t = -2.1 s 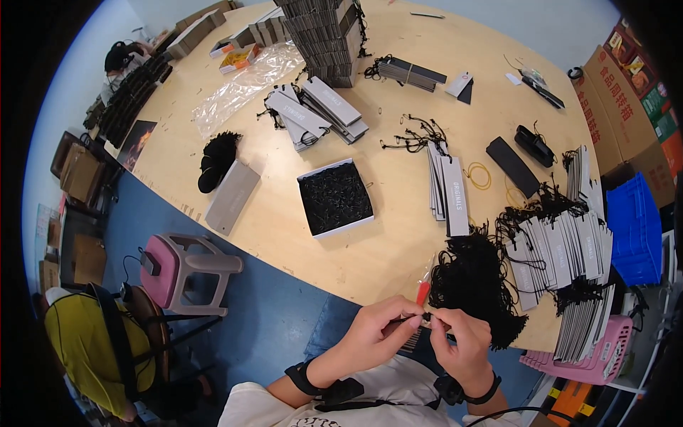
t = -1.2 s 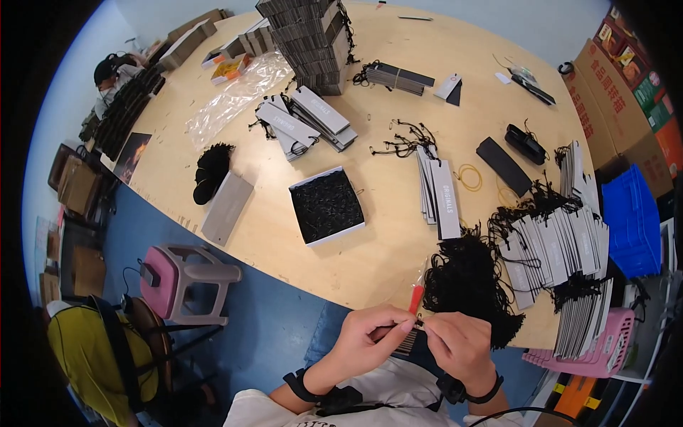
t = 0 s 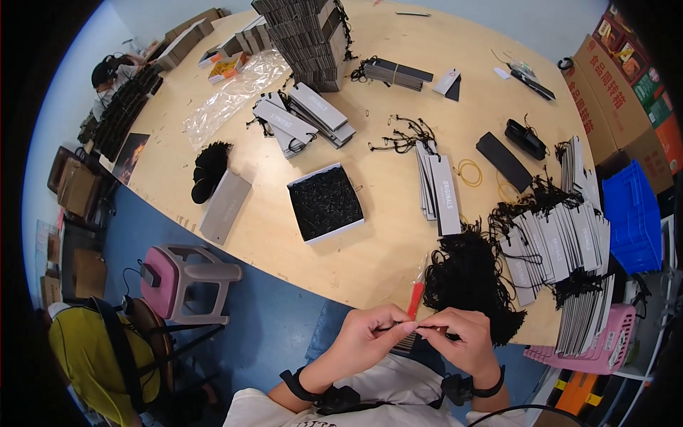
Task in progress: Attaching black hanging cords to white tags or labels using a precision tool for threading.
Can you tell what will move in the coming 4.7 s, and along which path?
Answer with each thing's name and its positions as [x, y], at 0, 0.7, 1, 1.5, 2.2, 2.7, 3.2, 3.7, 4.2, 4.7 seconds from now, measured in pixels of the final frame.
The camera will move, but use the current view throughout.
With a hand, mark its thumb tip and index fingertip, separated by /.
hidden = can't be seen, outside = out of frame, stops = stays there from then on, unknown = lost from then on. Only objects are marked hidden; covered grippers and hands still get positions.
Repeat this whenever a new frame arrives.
black hanging cord: [420, 329] [416, 348] [416, 350] [416, 353] [417, 365] [432, 353] [436, 351] [436, 349] [439, 347] [444, 341]
left hand: [410, 327]/[412, 325] [404, 349]/[412, 344] [403, 351]/[409, 346] [407, 354]/[410, 349] [382, 365]/[384, 363] [386, 354]/[386, 350] [389, 351]/[388, 348] [390, 349]/[389, 347] [385, 349]/[396, 345] [384, 348]/[393, 344]
right hand: [420, 332]/[425, 322] [421, 352]/[423, 343] [418, 355]/[421, 344] [416, 359]/[421, 352] [444, 372]/[448, 369] [467, 357]/[472, 355] [472, 356]/[477, 356] [473, 354]/[479, 354] [465, 353]/[470, 354] [460, 345]/[463, 345]

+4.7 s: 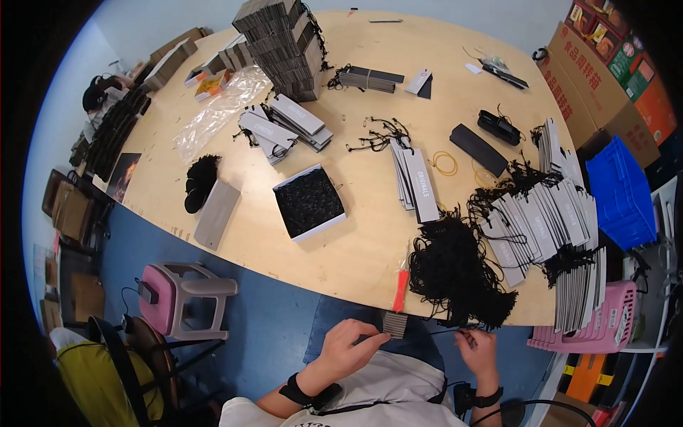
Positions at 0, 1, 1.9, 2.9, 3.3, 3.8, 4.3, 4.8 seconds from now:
black hanging cord: [440, 332] [427, 342] [398, 347] [393, 364] [391, 365] [391, 361] [354, 320] hidden
grey-white paper tag: hidden [389, 341] [368, 356] [385, 361] [382, 362] [388, 360] [401, 356] [486, 185]
left hand: [378, 341]/[385, 335] [373, 351]/[379, 349] [377, 360]/[378, 355] [376, 367]/[385, 364] [382, 364]/[385, 350] [371, 359]/[362, 348] [322, 296]/[307, 290] [297, 263]/[293, 252]
right hand: [456, 334]/[459, 335] [440, 343]/[445, 340] [401, 350]/[401, 344] [392, 358]/[397, 353] [392, 364]/[392, 359] [385, 371]/[389, 354] [404, 371]/[403, 354] [490, 194]/[483, 182]

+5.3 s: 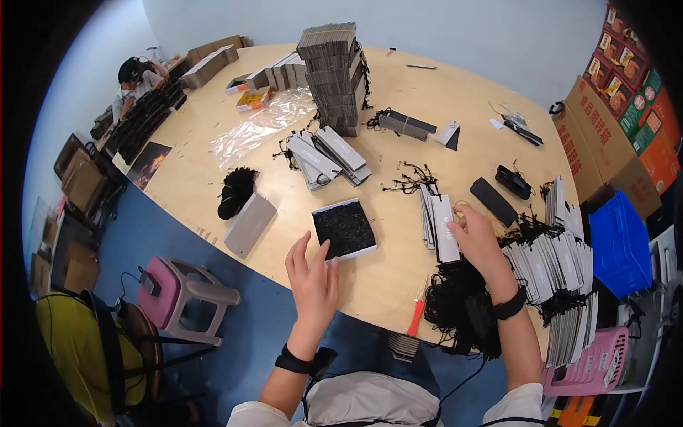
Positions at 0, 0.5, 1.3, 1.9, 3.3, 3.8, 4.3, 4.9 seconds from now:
bunch of black safety pins: hidden hidden hidden [350, 246] [392, 286] stops
black hanging cord: hidden hidden hidden hidden hidden [500, 277] [478, 300] [442, 326]
single black safety pin: hidden hidden hidden hidden hidden [387, 278] [406, 301] [410, 320]
left hand: [333, 263]/[329, 246] [340, 255]/[335, 246] [337, 246]/[330, 241] [352, 247]/[350, 245] [384, 288]/[388, 281] [378, 285]/[383, 276] [396, 303]/[400, 296] [405, 323]/[402, 304]
right hand: [450, 225]/[454, 212] [452, 275]/[453, 263] [449, 305]/[449, 299] [448, 309]/[448, 303] [443, 308]/[444, 304] [511, 272]/[511, 261] [483, 294]/[487, 293] [444, 317]/[449, 313]

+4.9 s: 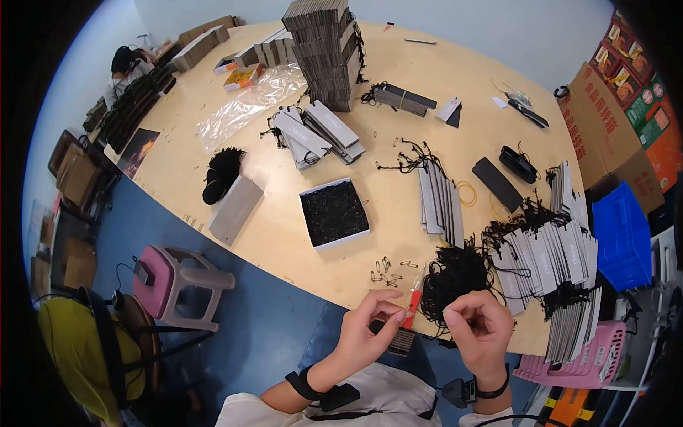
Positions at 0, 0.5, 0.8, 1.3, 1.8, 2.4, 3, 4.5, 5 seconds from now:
black hanging cord: [441, 323] [439, 326] [440, 324] [439, 323] [440, 323] [444, 322] [429, 326] [415, 325] [411, 299]
single black safety pin: [407, 312] [407, 313] [410, 313] [415, 315] [422, 314] [426, 313] [428, 318] hidden hidden
left hand: [401, 314]/[397, 294] [402, 318]/[398, 295] [405, 318]/[402, 295] [409, 319]/[408, 296] [415, 320]/[416, 293] [413, 319]/[420, 307] [419, 327]/[424, 314] [397, 307]/[394, 303] [347, 281]/[343, 278]
right hand: [443, 313]/[449, 309] [442, 315]/[447, 312] [443, 313]/[448, 310] [444, 311]/[448, 308] [446, 311]/[451, 308] [451, 326]/[459, 317] [428, 325]/[433, 322] [430, 328]/[432, 324] [493, 350]/[476, 344]

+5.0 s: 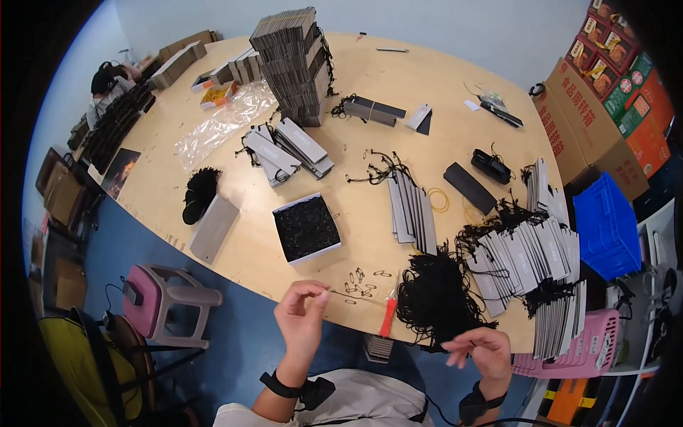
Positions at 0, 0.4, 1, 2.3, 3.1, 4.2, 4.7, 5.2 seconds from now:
black hanging cord: [386, 306] [414, 342] [409, 341] [398, 341] [403, 341] stops
left hand: [323, 292]/[319, 290] [392, 346]/[392, 343] [399, 353]/[400, 347] [388, 339]/[385, 334] [387, 336]/[387, 331] [400, 343]/[403, 334] stops
right hand: [474, 352]/[457, 347] [435, 332]/[421, 313] [412, 342]/[416, 341] [398, 348]/[410, 352] [408, 355]/[418, 352] [401, 341]/[409, 336] stops

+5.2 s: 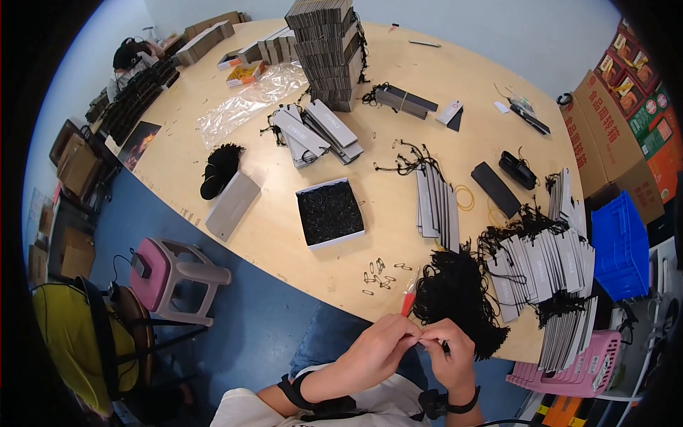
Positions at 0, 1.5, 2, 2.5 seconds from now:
black hanging cord: [419, 339] [429, 331] [421, 323] [420, 331]
left hand: [413, 342]/[419, 335] [412, 337]/[415, 330] [410, 322]/[416, 318] [415, 335]/[416, 329]
right hand: [416, 340]/[424, 336] [437, 326]/[441, 327] [417, 329]/[425, 329] [420, 326]/[424, 326]

